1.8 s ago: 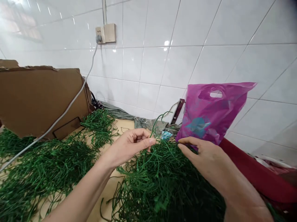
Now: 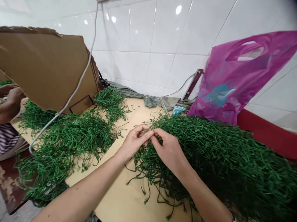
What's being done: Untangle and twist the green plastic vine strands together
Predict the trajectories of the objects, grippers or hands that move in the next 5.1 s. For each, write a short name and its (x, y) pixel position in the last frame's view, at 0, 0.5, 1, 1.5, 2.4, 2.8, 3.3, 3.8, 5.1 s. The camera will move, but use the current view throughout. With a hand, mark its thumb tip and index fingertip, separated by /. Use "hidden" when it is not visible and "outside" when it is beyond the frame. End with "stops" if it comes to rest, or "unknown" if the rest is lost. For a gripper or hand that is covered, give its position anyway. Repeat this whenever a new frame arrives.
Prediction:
green plastic vine strands: (151, 132) (144, 132) (136, 132) (135, 130) (133, 121) (130, 121) (146, 123) (150, 126) (150, 129)
left hand: (156, 131)/(153, 133) (145, 125)/(142, 133) (137, 123)/(139, 127) (134, 123)/(141, 123) (130, 118)/(135, 117) (127, 115)/(134, 114) (131, 116)/(131, 118) (151, 141)/(152, 129) (151, 133)/(143, 123)
right hand: (152, 134)/(149, 139) (159, 138)/(158, 145) (196, 114)/(192, 113) (199, 111)/(201, 110) (178, 126)/(173, 127) (152, 137)/(148, 142) (158, 125)/(158, 122) (148, 129)/(143, 124) (160, 126)/(151, 123)

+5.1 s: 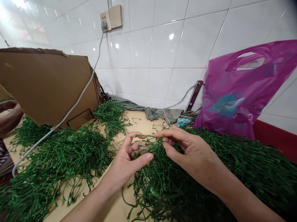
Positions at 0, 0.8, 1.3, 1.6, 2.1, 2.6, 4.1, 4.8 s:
green plastic vine strands: (153, 147) (156, 154) (151, 155) (150, 154) (152, 154) (152, 154) (146, 157) (150, 149)
left hand: (154, 152)/(145, 139) (149, 148)/(149, 140) (150, 149)/(153, 151) (150, 147)/(153, 149) (149, 148)/(149, 143) (150, 154)/(150, 147) (149, 147)/(146, 156) (145, 145)/(144, 149)
right hand: (165, 143)/(154, 139) (163, 140)/(163, 145) (161, 142)/(158, 139) (167, 138)/(159, 140) (213, 122)/(210, 124) (162, 144)/(159, 148) (196, 117)/(193, 126) (180, 125)/(174, 127)

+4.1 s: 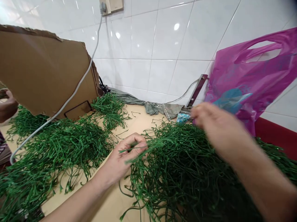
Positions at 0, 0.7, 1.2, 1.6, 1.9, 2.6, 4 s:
green plastic vine strands: (145, 150) (148, 143) (148, 146) (150, 143) (148, 151) (145, 145) (150, 141)
left hand: (148, 141)/(144, 149) (143, 138)/(142, 143) (146, 142)/(143, 149) (146, 141)/(144, 149) (147, 141)/(146, 150) (145, 140)/(143, 147) (147, 144)/(145, 149)
right hand: (199, 111)/(195, 120) (182, 118)/(175, 121) unknown

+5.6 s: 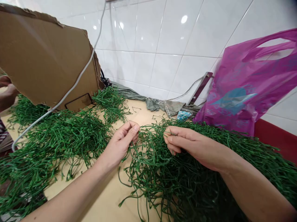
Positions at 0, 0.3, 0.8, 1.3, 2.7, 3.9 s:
green plastic vine strands: (143, 136) (145, 138) (154, 138) (139, 144) (139, 145) (145, 142)
left hand: (141, 124)/(136, 136) (146, 132)/(142, 138) (152, 139)/(146, 149) (144, 129)/(141, 140) (144, 129)/(141, 141) (149, 133)/(147, 139)
right hand: (165, 138)/(175, 147) (162, 163)/(153, 144) (173, 123)/(172, 130) unknown

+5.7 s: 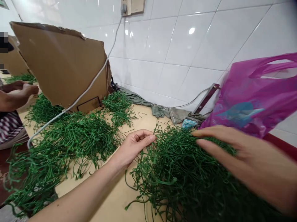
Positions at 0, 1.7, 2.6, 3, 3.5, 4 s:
green plastic vine strands: (152, 142) (152, 148) (157, 146) (158, 148) (159, 147) (159, 149)
left hand: (157, 136)/(155, 140) (157, 138)/(156, 143) (165, 148)/(157, 151) (162, 150)/(159, 150) (161, 147)/(157, 156) (162, 146)/(154, 158)

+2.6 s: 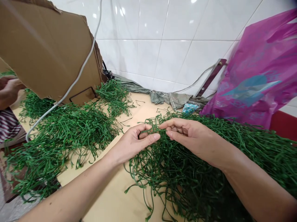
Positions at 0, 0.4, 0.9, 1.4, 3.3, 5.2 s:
green plastic vine strands: (155, 132) (156, 134) (157, 132) (157, 135) (149, 132) (149, 137)
left hand: (162, 133)/(155, 136) (159, 135)/(157, 136) (158, 132)/(155, 142) (159, 131)/(151, 144) (155, 125)/(155, 137) (157, 130)/(153, 132)
right hand: (164, 131)/(159, 130) (172, 123)/(165, 125) (163, 131)/(159, 134) (172, 131)/(172, 137) (185, 122)/(182, 118) unknown

